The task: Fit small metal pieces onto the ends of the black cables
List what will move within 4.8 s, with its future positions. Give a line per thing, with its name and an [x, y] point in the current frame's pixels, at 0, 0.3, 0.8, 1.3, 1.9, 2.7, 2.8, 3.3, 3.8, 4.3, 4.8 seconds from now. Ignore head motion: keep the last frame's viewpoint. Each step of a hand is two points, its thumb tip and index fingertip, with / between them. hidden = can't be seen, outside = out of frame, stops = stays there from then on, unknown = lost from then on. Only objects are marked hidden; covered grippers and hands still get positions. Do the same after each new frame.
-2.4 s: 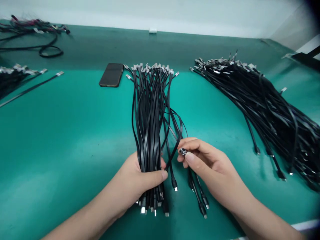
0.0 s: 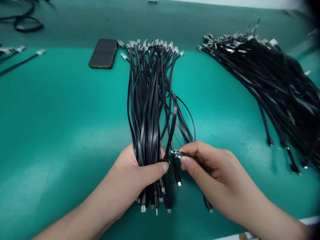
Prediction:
small metal clippers: [182, 155] [181, 157] [178, 159] [181, 154] [185, 139] [178, 162] stops
flat black cable: [175, 108] [174, 107] [174, 109] [174, 109] [178, 112] [195, 107] stops
left hand: [171, 161]/[162, 159] [171, 161]/[162, 158] [170, 162]/[162, 158] [171, 161]/[163, 156] [177, 164]/[172, 158] [172, 161]/[161, 156] stops
right hand: [181, 155]/[180, 164] [180, 157]/[178, 165] [175, 161]/[174, 165] [180, 155]/[179, 162] [184, 137]/[182, 141] [174, 163]/[179, 173] [174, 164]/[179, 173] [174, 163]/[179, 173] [174, 162]/[178, 172] [174, 163]/[179, 174] [175, 161]/[181, 174]

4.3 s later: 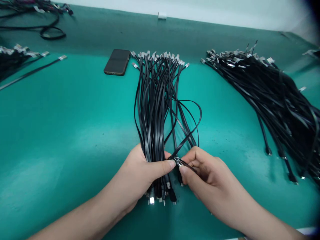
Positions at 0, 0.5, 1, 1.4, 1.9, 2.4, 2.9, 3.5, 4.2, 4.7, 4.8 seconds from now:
small metal clippers: [183, 163] [183, 163] [192, 155] [196, 147] [179, 149] [196, 127] [188, 133] [187, 139] [185, 160] [184, 162] [184, 163]
flat black cable: [201, 114] [201, 115] [206, 124] [198, 125] hidden hidden hidden hidden hidden hidden hidden
flat black cable: hidden hidden hidden hidden [177, 120] [194, 116] hidden hidden hidden hidden hidden
flat black cable: hidden hidden hidden hidden hidden hidden [176, 111] [177, 115] [174, 118] stops
left hand: [178, 160]/[167, 156] [178, 160]/[168, 157] [176, 157]/[173, 154] [177, 157]/[168, 158] [176, 163]/[180, 150] [176, 162]/[170, 156] [178, 163]/[171, 159] [179, 164]/[177, 157] [178, 167]/[166, 161] [177, 166]/[167, 163] [175, 166]/[165, 162]
right hand: [179, 163]/[183, 175] [180, 162]/[185, 175] [191, 160]/[189, 159] [193, 152]/[193, 152] [180, 146]/[174, 151] [195, 129]/[194, 129] [185, 135]/[184, 131] [186, 139]/[182, 143] [180, 162]/[183, 170] [180, 163]/[182, 174] [180, 165]/[184, 175]

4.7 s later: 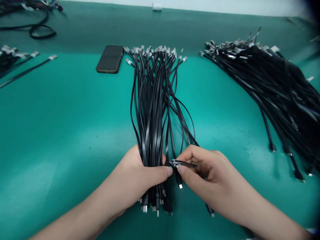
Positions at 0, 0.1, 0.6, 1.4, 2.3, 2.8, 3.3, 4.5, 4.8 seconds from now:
small metal clippers: [182, 163] [181, 164] [180, 164] [180, 161] [171, 157] [179, 158] [178, 161] [181, 164] [194, 151]
left hand: [173, 168]/[163, 164] [172, 168]/[162, 163] [172, 168]/[162, 163] [173, 166]/[167, 161] [174, 170]/[175, 168] [173, 168]/[165, 160] [173, 170]/[163, 160] [171, 172]/[166, 161] [172, 172]/[165, 163]
right hand: [177, 165]/[180, 176] [177, 166]/[181, 177] [177, 166]/[181, 177] [176, 161]/[178, 170] [169, 160]/[169, 156] [182, 155]/[177, 160] [180, 157]/[175, 166] [178, 159]/[176, 171] [190, 149]/[187, 157]

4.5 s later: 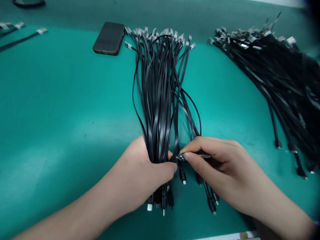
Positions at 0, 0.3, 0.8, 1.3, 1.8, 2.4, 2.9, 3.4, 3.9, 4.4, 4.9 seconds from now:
small metal clippers: [187, 157] [202, 144] [182, 158] [192, 196] [184, 146] [199, 136] [189, 155] [186, 154] [185, 154] [182, 149] [182, 146]
flat black cable: hidden hidden hidden [172, 127] [179, 107] [176, 108] [175, 104] stops
left hand: [176, 165]/[170, 153] [176, 165]/[169, 155] [180, 162]/[175, 153] [180, 160]/[172, 148] [185, 162]/[181, 154] [179, 160]/[170, 154] [178, 159]/[170, 154] [177, 159]/[170, 154] [177, 159]/[169, 154] [178, 160]/[174, 157] [182, 156]/[175, 153]
right hand: [184, 152]/[182, 164] [198, 141]/[194, 150] [188, 151]/[178, 156] [192, 178]/[173, 175] [187, 138]/[171, 135] [205, 128]/[190, 138] [185, 156]/[177, 156] [184, 155]/[173, 154] [185, 153]/[176, 158] [181, 150]/[174, 148] [182, 145]/[177, 145]

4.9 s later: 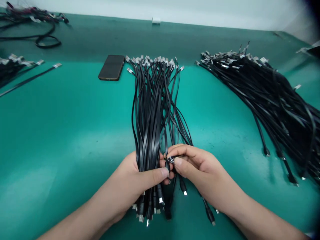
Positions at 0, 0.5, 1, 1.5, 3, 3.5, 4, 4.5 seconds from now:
small metal clippers: [173, 159] [179, 164] [177, 166] [176, 167] [177, 159] [180, 186] [179, 164] [180, 153]
flat black cable: hidden hidden hidden hidden hidden [165, 142] [181, 125] [184, 119]
left hand: [173, 168]/[168, 166] [172, 172]/[163, 166] [172, 174]/[163, 165] [172, 175]/[163, 168] [170, 164]/[168, 160] [167, 167]/[166, 155] [174, 172]/[165, 158] [172, 173]/[165, 161]
right hand: [173, 158]/[168, 158] [175, 165]/[174, 172] [173, 165]/[173, 175] [173, 165]/[174, 176] [177, 159]/[174, 163] [179, 181]/[172, 187] [182, 161]/[171, 166] [180, 151]/[171, 153]

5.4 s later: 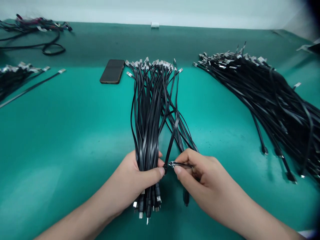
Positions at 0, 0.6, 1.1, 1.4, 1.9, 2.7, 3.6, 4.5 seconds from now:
small metal clippers: [179, 165] [178, 167] [179, 164] [178, 161] [175, 166] [175, 166] [223, 144] [167, 197]
flat black cable: [178, 118] [179, 118] [179, 117] [178, 118] [177, 116] [178, 116] [177, 130] [177, 130]
left hand: [167, 167]/[159, 156] [166, 167]/[159, 157] [168, 168]/[160, 158] [167, 166]/[160, 158] [166, 165]/[159, 158] [166, 164]/[159, 158] [167, 158]/[162, 157] [161, 161]/[158, 153]
right hand: [173, 167]/[178, 175] [174, 168]/[179, 180] [176, 161]/[180, 173] [176, 161]/[178, 172] [171, 167]/[173, 177] [171, 168]/[174, 177] [221, 143]/[217, 146] [172, 199]/[167, 205]

